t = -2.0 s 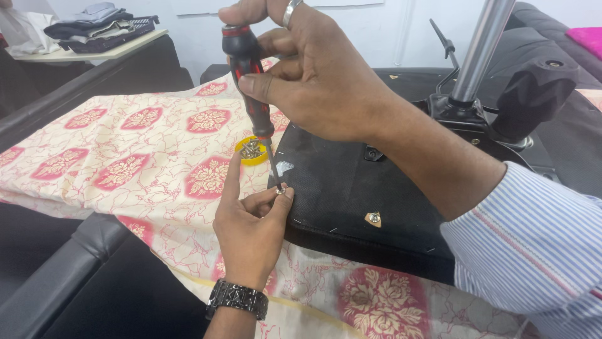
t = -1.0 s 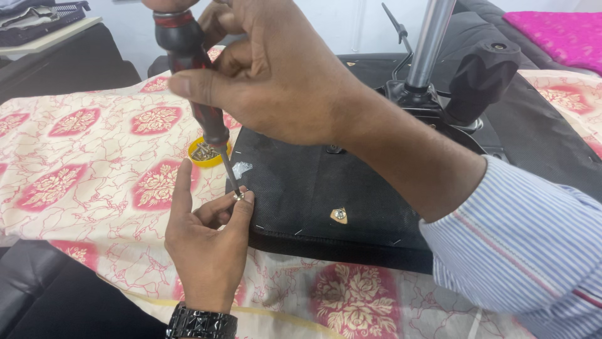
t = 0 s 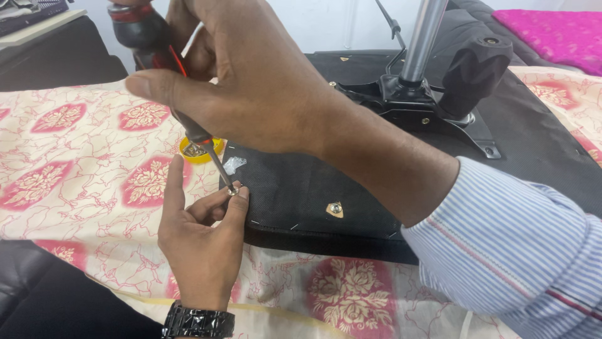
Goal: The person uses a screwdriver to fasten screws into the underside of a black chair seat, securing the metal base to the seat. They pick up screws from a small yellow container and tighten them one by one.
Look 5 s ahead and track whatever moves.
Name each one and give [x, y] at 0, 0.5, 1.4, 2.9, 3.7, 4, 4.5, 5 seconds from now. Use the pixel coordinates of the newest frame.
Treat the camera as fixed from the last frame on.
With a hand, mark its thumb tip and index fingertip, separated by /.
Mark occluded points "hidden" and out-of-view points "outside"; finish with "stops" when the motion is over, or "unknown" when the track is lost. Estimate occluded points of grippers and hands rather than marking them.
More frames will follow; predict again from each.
black and red screwdriver: [182, 110] [201, 106] [208, 105] [210, 101] [204, 100] [189, 102] [197, 104] [200, 108]
left hand: [243, 194]/[178, 159] [243, 195]/[177, 160] [244, 199]/[175, 158] [238, 199]/[165, 165] [239, 208]/[175, 175] [238, 207]/[174, 172] [238, 206]/[172, 171] [239, 201]/[171, 166]
right hand: [153, 86]/[151, 15] [171, 86]/[190, 48] [167, 77]/[195, 44] [198, 81]/[213, 20] [181, 79]/[209, 40] [146, 65]/[151, 19] [161, 78]/[184, 33] [182, 88]/[179, 10]

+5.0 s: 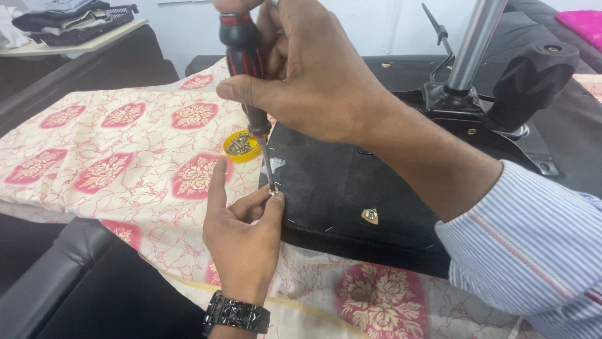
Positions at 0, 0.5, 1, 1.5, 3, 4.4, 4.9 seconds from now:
left hand: [278, 198]/[219, 161] [281, 199]/[220, 162] [282, 199]/[223, 164] [282, 197]/[226, 161] [276, 189]/[224, 157] [276, 191]/[257, 177] [279, 190]/[261, 177]
right hand: [240, 91]/[243, 21] [212, 92]/[229, 21] [215, 87]/[226, 13] [214, 91]/[215, 19] [229, 83]/[234, 20] [217, 75]/[220, 10] [217, 74]/[226, 12]

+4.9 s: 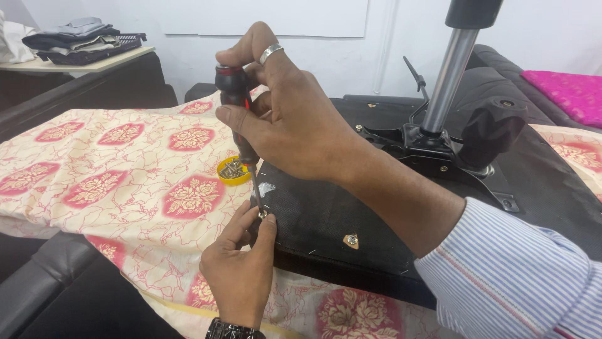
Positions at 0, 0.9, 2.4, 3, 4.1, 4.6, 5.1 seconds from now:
right hand: [223, 116]/[235, 63] [218, 120]/[223, 59] [212, 129]/[224, 69] [221, 130]/[236, 68] [226, 123]/[242, 75] [231, 118]/[249, 73] [225, 117]/[247, 71]

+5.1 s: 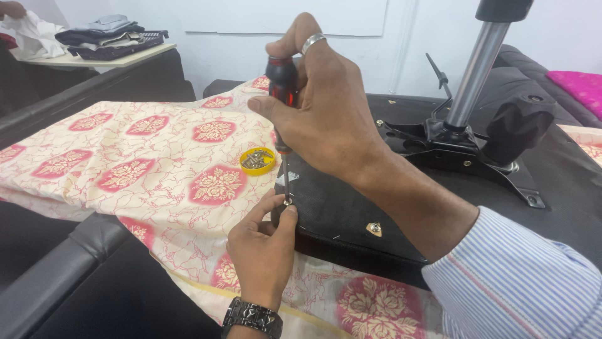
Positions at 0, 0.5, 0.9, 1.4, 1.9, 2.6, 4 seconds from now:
right hand: [255, 102]/[279, 56] [249, 105]/[270, 63] [257, 102]/[277, 54] [258, 106]/[279, 55] [245, 109]/[265, 55] [251, 101]/[278, 51] [255, 110]/[283, 55]

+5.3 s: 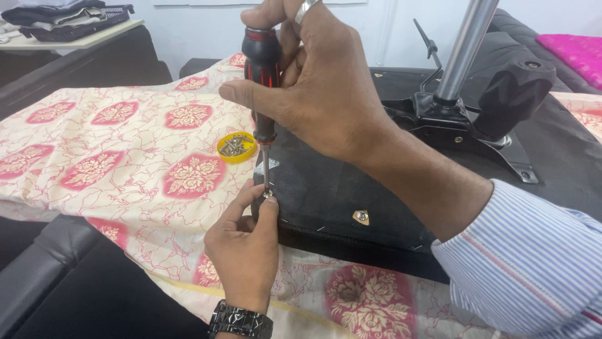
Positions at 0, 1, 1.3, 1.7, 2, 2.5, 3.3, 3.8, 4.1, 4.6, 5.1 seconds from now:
black and red screwdriver: [264, 119] [252, 118] [254, 118] [254, 118] [262, 116] [253, 119] [250, 119] [261, 118] [263, 119] [247, 123] [254, 121]
right hand: [242, 92]/[261, 37] [232, 78]/[234, 17] [226, 79]/[236, 10] [223, 81]/[241, 22] [237, 81]/[264, 29] [219, 100]/[246, 34] [231, 98]/[249, 36] [236, 90]/[245, 22] [221, 99]/[245, 24] [208, 112]/[231, 43] [221, 106]/[242, 37]

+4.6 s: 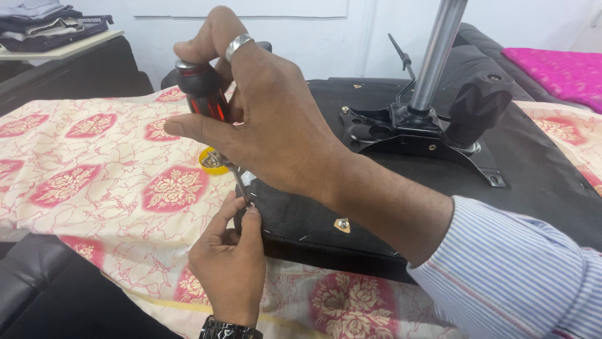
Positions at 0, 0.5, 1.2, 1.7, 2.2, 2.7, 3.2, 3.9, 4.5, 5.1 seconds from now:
black and red screwdriver: [218, 139] [226, 137] [240, 140] [235, 135] [235, 128] [223, 121] [223, 119] [214, 117] [226, 115] [226, 121]
left hand: [251, 211]/[241, 197] [249, 212]/[241, 199] [246, 213]/[238, 199] [254, 213]/[248, 199] [248, 211]/[242, 199] [249, 211]/[241, 200] [245, 211]/[238, 196] [240, 211]/[233, 197] stops
right hand: [177, 129]/[198, 60] [191, 122]/[210, 54] [225, 110]/[234, 92] [204, 103]/[219, 77] [231, 117]/[246, 67] [199, 98]/[207, 60] [212, 110]/[218, 76] [201, 109]/[202, 77] [205, 87]/[210, 62] [190, 102]/[213, 97]

